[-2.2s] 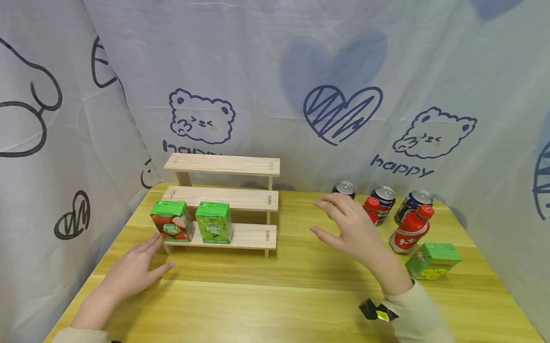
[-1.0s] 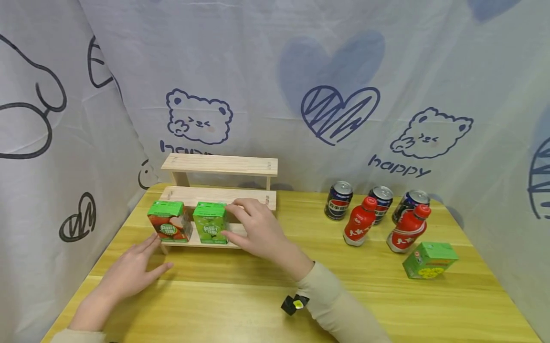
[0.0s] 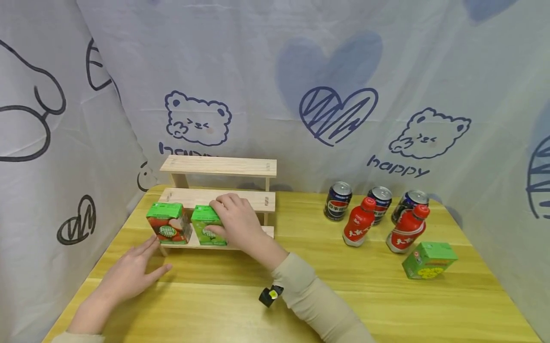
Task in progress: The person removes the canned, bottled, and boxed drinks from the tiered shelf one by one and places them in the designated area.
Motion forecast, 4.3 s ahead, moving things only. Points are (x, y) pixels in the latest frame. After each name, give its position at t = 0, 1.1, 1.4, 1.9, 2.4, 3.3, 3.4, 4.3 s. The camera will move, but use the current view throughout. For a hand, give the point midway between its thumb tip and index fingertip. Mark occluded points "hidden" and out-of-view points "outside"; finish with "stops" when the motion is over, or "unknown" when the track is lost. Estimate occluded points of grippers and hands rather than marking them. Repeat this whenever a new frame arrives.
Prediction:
light green juice box: (210, 226) (242, 230) (262, 233) (305, 242) (337, 248) (371, 252) (372, 252) (376, 250)
right hand: (210, 214) (240, 221) (260, 225) (299, 234) (329, 238) (363, 243) (365, 242) (372, 239)

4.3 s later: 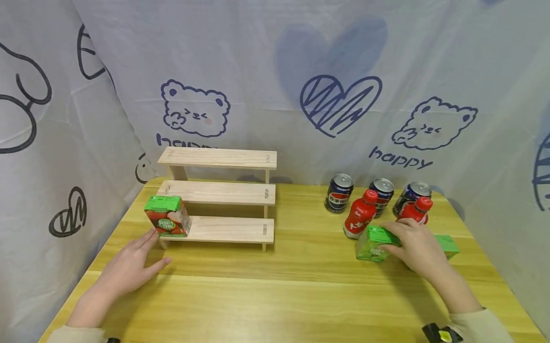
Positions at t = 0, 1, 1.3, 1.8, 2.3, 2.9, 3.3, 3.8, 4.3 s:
right hand: (373, 232) (380, 234) (378, 233) (347, 221) (306, 212) (255, 213) (226, 211) (193, 206) (177, 204)

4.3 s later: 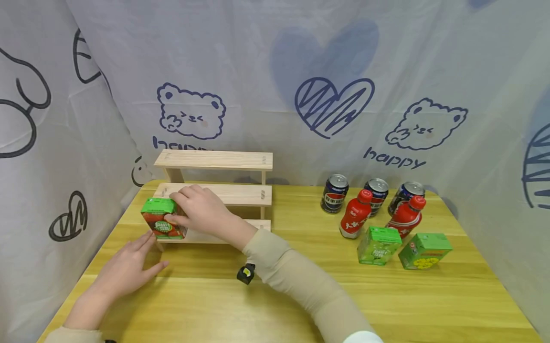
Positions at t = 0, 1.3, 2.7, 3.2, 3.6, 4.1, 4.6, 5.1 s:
red and green juice box: (163, 218) (170, 220) (231, 226) (259, 226) (287, 229) (313, 236) (327, 242) (334, 242)
right hand: (174, 206) (174, 209) (231, 215) (258, 215) (283, 219) (308, 225) (322, 229) (331, 229)

